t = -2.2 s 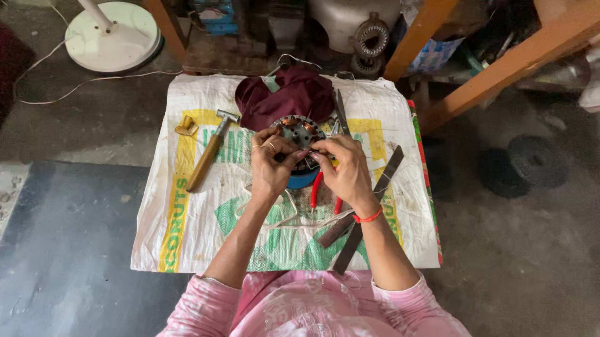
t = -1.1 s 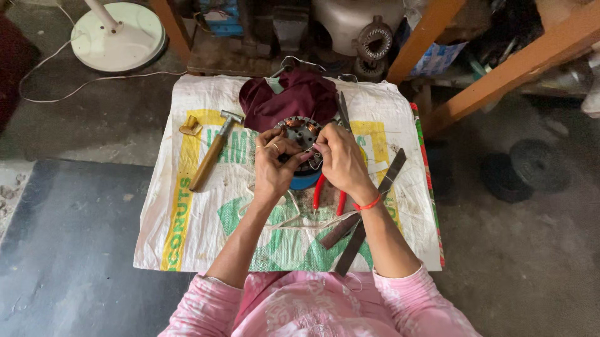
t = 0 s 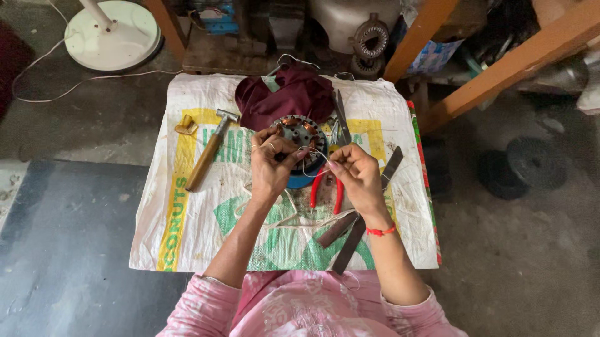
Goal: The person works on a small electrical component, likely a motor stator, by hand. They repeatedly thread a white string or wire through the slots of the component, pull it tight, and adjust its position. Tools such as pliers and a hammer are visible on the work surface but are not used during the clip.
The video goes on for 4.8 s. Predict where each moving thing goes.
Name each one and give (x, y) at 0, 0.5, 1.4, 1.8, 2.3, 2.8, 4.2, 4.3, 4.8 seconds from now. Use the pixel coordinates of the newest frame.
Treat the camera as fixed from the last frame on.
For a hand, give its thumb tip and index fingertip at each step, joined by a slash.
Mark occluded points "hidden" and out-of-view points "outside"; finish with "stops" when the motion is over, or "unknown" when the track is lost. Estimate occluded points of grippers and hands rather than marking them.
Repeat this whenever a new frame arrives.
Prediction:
thin white string: (317, 161) (330, 162) (326, 165) (324, 164) (323, 162) (323, 165) (319, 162) stops
right hand: (330, 162)/(331, 160) (372, 172)/(376, 168) (352, 193)/(361, 190) (355, 194)/(360, 191) (342, 167)/(345, 162) (342, 170)/(344, 167) (341, 165)/(344, 163) (342, 164)/(344, 162) (342, 172)/(344, 166)

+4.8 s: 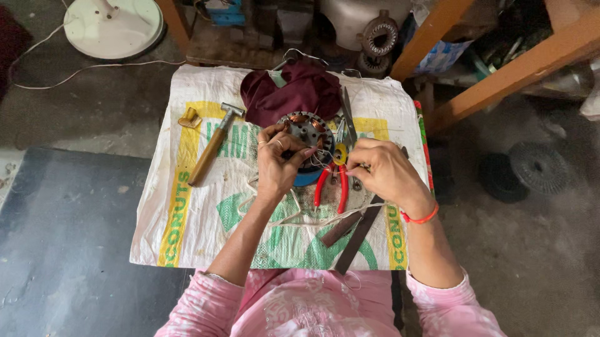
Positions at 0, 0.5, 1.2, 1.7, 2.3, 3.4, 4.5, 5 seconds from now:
thin white string: (326, 161) (329, 160) (328, 157) (328, 158) (326, 158) (323, 162) (322, 171) (373, 151)
right hand: (351, 172)/(354, 167) (347, 171)/(351, 164) (349, 152)/(351, 151) (351, 155)/(354, 155) (351, 160)/(353, 157) (329, 158)/(331, 156) (342, 157)/(323, 157) (473, 131)/(460, 135)

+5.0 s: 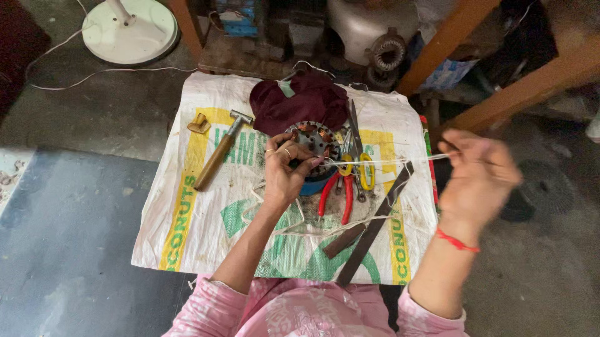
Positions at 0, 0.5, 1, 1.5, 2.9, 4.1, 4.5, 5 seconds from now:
thin white string: (380, 163) (396, 221) (341, 190) (344, 190) (353, 162) (336, 167) stops
thick white cord: (298, 232) (298, 232) (298, 232) (298, 232) (324, 221) (370, 91) (355, 136) (376, 142)
right hand: (480, 148)/(466, 151) (541, 158)/(531, 159) (357, 153)/(354, 149) (370, 219)/(364, 200) (343, 197)/(345, 179) (418, 48)/(424, 44) (367, 143)/(369, 137) (350, 179)/(350, 156)

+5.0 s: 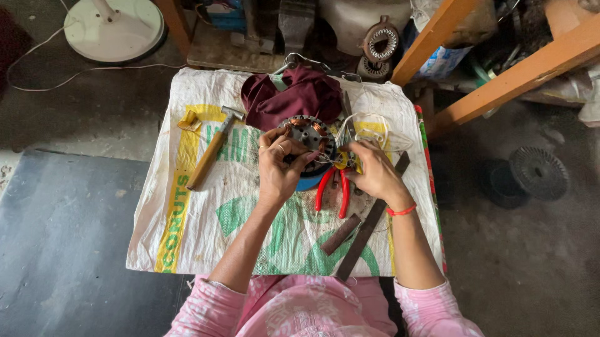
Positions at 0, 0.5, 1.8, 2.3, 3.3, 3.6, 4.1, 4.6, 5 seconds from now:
thin white string: (331, 161) (327, 181) (333, 192) (365, 159) (378, 179) (338, 162) (324, 166) (336, 161) (340, 157)
right hand: (345, 173)/(344, 150) (332, 216)/(337, 208) (351, 200)/(350, 193) (410, 130)/(412, 134) (449, 49)/(448, 57) (370, 119)/(369, 118) (331, 179)/(337, 166) (349, 175)/(352, 181) (363, 165)/(370, 165)

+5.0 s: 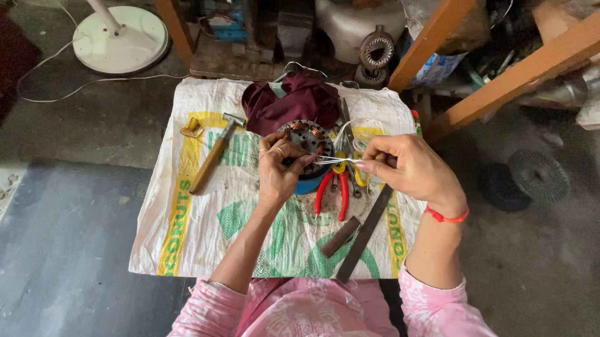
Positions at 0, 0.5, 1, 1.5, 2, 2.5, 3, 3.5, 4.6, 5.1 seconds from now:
thin white string: (339, 160) (428, 169) (328, 168) (324, 150) (315, 154) (318, 152) (317, 158) (321, 149) (326, 153) (319, 160)
right hand: (361, 167)/(368, 167) (543, 182)/(532, 177) (331, 175)/(346, 159) (330, 146)/(324, 154) (327, 127)/(324, 143) (315, 123)/(319, 143) (321, 150)/(324, 167) (327, 116)/(330, 136) (335, 122)/(335, 142) (325, 150)/(324, 166)

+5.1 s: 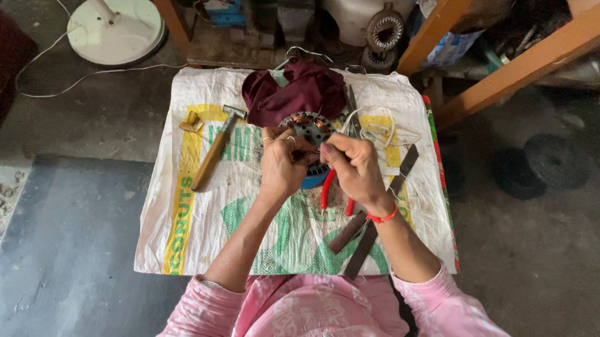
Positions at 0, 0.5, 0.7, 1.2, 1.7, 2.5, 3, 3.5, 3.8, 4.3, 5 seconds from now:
thin white string: (319, 154) (325, 149) (323, 143) (322, 148) (318, 174) (320, 156) (352, 181) (343, 180) (345, 177) (350, 191) (355, 191)
right hand: (324, 144)/(324, 161) (335, 127)/(333, 147) (331, 109)/(332, 131) (326, 126)/(325, 146) (324, 195)/(330, 186) (327, 168)/(322, 151) (380, 174)/(376, 165) (350, 196)/(361, 190) (329, 207)/(332, 202) (371, 148)/(365, 137) (398, 151)/(400, 143)

